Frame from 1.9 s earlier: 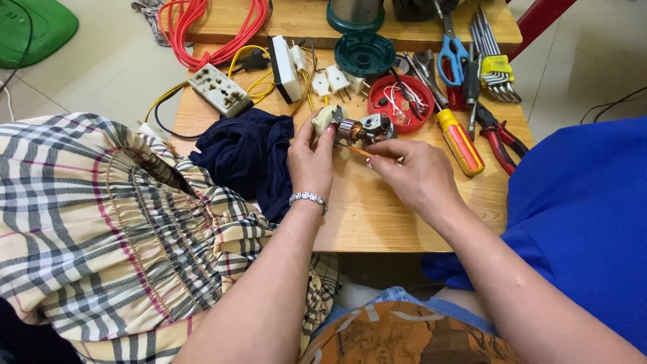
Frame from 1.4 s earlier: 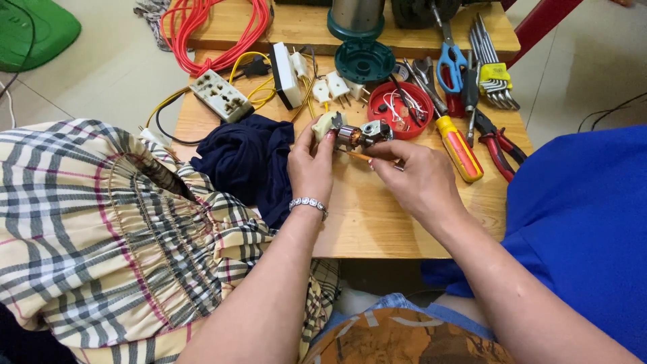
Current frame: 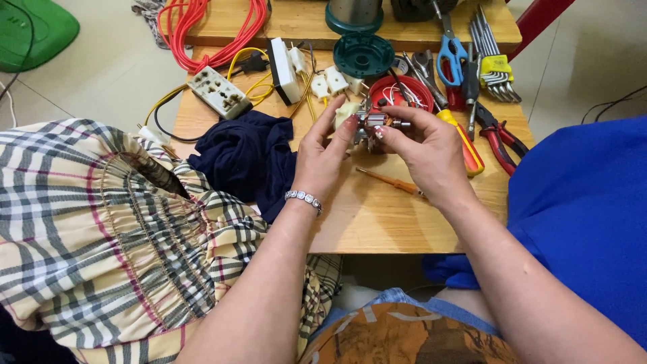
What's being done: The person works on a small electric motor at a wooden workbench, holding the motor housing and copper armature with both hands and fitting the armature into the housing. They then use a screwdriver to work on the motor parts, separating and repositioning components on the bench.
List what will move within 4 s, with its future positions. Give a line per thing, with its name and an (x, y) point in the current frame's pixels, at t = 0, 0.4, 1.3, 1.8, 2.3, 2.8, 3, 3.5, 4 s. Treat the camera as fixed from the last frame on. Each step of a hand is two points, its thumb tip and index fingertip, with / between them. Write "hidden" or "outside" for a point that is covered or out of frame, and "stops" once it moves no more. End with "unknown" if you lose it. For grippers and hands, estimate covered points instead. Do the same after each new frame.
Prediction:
copper motor armature with bracket: (376, 121) (372, 123) (379, 123) (379, 115) (349, 105) (354, 98) (353, 97) (353, 98) (380, 118)
grey metal motor housing: (376, 143) (376, 143) (376, 143) (376, 143) (376, 143) (376, 143) (375, 141) (390, 131) (412, 119)
cream plastic round fan wheel: (346, 113) (342, 116) (332, 129) (334, 136) (337, 143) (340, 150) (340, 150) (340, 150) hidden
left hand: (353, 121)/(340, 97) (347, 115)/(345, 100) (324, 114)/(329, 129) (354, 106)/(354, 96) (338, 106)/(330, 106) (344, 105)/(330, 99) (341, 104)/(328, 97) (340, 105)/(328, 99) (376, 124)/(356, 108)
right hand: (375, 131)/(384, 107) (375, 137)/(383, 111) (396, 124)/(397, 112) (397, 118)/(401, 111) (394, 114)/(399, 109) (376, 155)/(379, 105) (373, 159)/(381, 117) (383, 128)/(408, 104) (432, 102)/(434, 102)

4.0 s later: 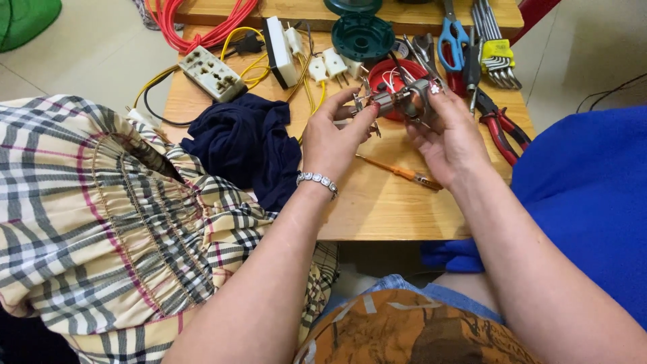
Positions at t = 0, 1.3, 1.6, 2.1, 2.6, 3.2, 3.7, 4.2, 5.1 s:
grey metal motor housing: (419, 100) (397, 100) (394, 99) stops
left hand: (376, 109)/(356, 93) (372, 110)/(351, 92) (371, 113)/(351, 89) (370, 109)/(351, 94) (369, 102)/(359, 81) (360, 101)/(359, 83) (364, 102)/(363, 78) (370, 98)/(363, 69) (360, 88)/(350, 65)
right hand: (435, 87)/(436, 88) (402, 106)/(412, 94) (400, 108)/(413, 88) (396, 111)/(411, 89) (400, 100)/(403, 102) (386, 112)/(396, 83) (386, 118)/(393, 86) (392, 111)/(395, 88) (402, 102)/(401, 93)

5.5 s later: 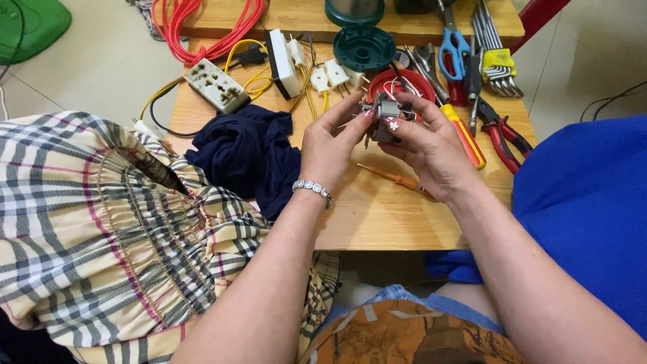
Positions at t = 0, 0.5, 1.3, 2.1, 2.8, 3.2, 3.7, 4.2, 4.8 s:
orange tester screwdriver: (397, 180) (397, 180) (397, 180) (397, 180) (397, 180) (397, 180) (387, 176) (370, 146) (367, 158)
copper motor armature with bracket: (370, 113) (368, 105) (365, 107) (356, 118) (364, 122) (366, 124) stops
grey metal motor housing: (388, 118) (407, 118) (396, 134) (400, 114) (403, 116) (364, 134) (341, 116) stops
left hand: (372, 117)/(358, 94) (353, 113)/(334, 88) (358, 114)/(338, 96) (365, 137)/(360, 110) (357, 97)/(366, 112) (342, 90)/(362, 108) (309, 90)/(334, 101) (306, 93)/(332, 102) (312, 94)/(332, 102)
right hand: (390, 123)/(399, 95) (405, 115)/(419, 106) (407, 123)/(407, 110) (395, 128)/(408, 99) (392, 134)/(403, 79) (377, 156)/(373, 91) (391, 182)/(397, 175) (378, 150)/(368, 142) (365, 149)/(357, 148)

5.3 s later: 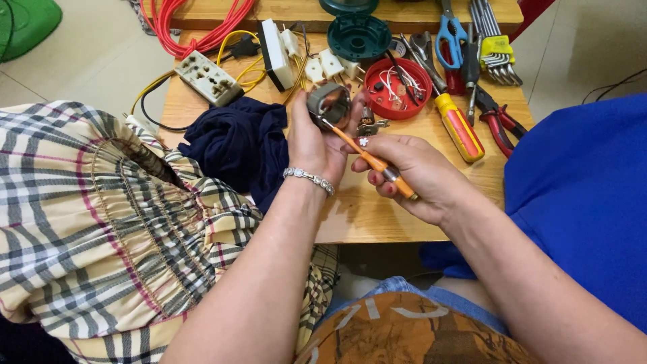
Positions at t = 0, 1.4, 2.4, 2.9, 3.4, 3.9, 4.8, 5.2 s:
orange tester screwdriver: (369, 159) (365, 156) (355, 140) (359, 140) (362, 147) (363, 147) stops
left hand: (304, 90)/(321, 96) (309, 79)/(319, 86) (300, 83)/(314, 75) (294, 81)/(311, 74) (291, 74)/(306, 72) (288, 74)/(300, 72) (285, 78)/(295, 76) (285, 78)/(294, 76)
right hand: (364, 140)/(358, 145) (361, 148)/(357, 147) (360, 144)/(352, 157) (360, 150)/(352, 134) (368, 144)/(354, 137) (369, 145)/(357, 144) (367, 149)/(361, 139) (359, 157)/(359, 134)

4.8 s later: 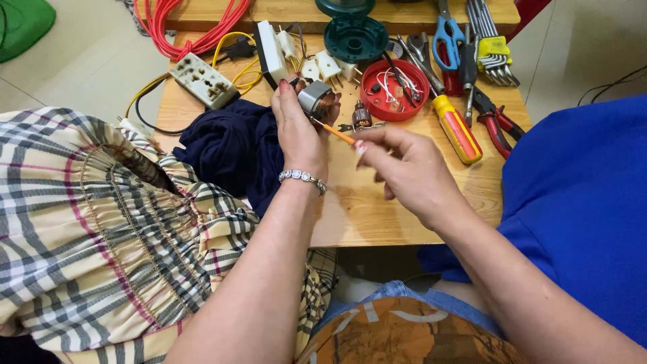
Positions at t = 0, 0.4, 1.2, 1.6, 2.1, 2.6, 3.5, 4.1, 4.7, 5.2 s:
orange tester screwdriver: (356, 144) (359, 145) (357, 147) (359, 148) (357, 151) (356, 145) (384, 132) (396, 125) (395, 123) (381, 117)
grey metal motor housing: (317, 99) (316, 99) (314, 101) (316, 101) (316, 101) (315, 101) (333, 105) (364, 116) (362, 112) (357, 112)
left hand: (279, 80)/(289, 78) (279, 81)/(288, 78) (276, 84)/(287, 83) (280, 84)/(291, 84) (282, 82)/(291, 82) (280, 83)/(290, 85) (299, 79)/(310, 76) (340, 92)/(347, 81) (349, 89)/(347, 79) (331, 85)/(338, 79)
right hand: (363, 152)/(356, 142) (355, 160)/(355, 137) (352, 163)/(351, 132) (353, 161)/(354, 139) (362, 147)/(348, 151) (361, 151)/(351, 140) (360, 141)/(359, 142) (364, 131)/(372, 136) (362, 128)/(370, 131) (371, 121)/(361, 137)

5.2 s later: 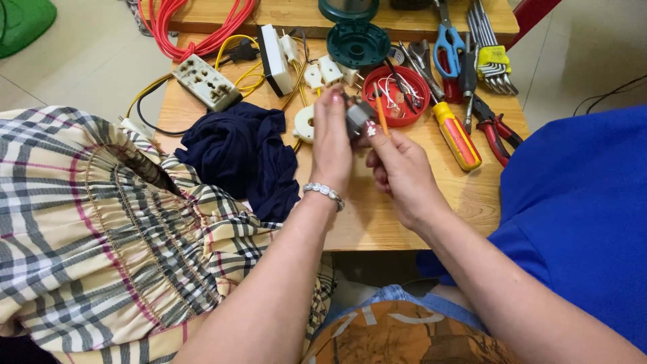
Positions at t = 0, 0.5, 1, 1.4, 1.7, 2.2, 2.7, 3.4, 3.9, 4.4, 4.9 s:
orange tester screwdriver: (383, 123) (400, 122) (364, 136) (357, 152) (356, 150) (377, 158) (367, 148) (369, 141) (372, 147) (375, 139) (370, 139)
grey metal motor housing: (359, 117) (371, 113) (331, 110) (327, 110) (329, 111) (332, 104) (331, 103) (337, 97) stops
left hand: (335, 90)/(340, 84) (355, 93)/(354, 80) (297, 87)/(313, 89) (293, 87)/(317, 95) (296, 87)/(314, 97) (301, 81)/(312, 73) (298, 84)/(308, 72) (314, 77)/(314, 64) (319, 89)/(319, 72) (329, 84)/(320, 70) (332, 82)/(319, 72)
right hand: (373, 127)/(363, 142) (368, 128)/(373, 135) (369, 152)/(358, 129) (365, 163)/(352, 141) (366, 162)/(352, 140) (376, 143)/(363, 137) (376, 151)/(363, 150) (381, 145)/(368, 138) (374, 157)/(361, 153) (380, 150)/(368, 149) (378, 151)/(367, 138)

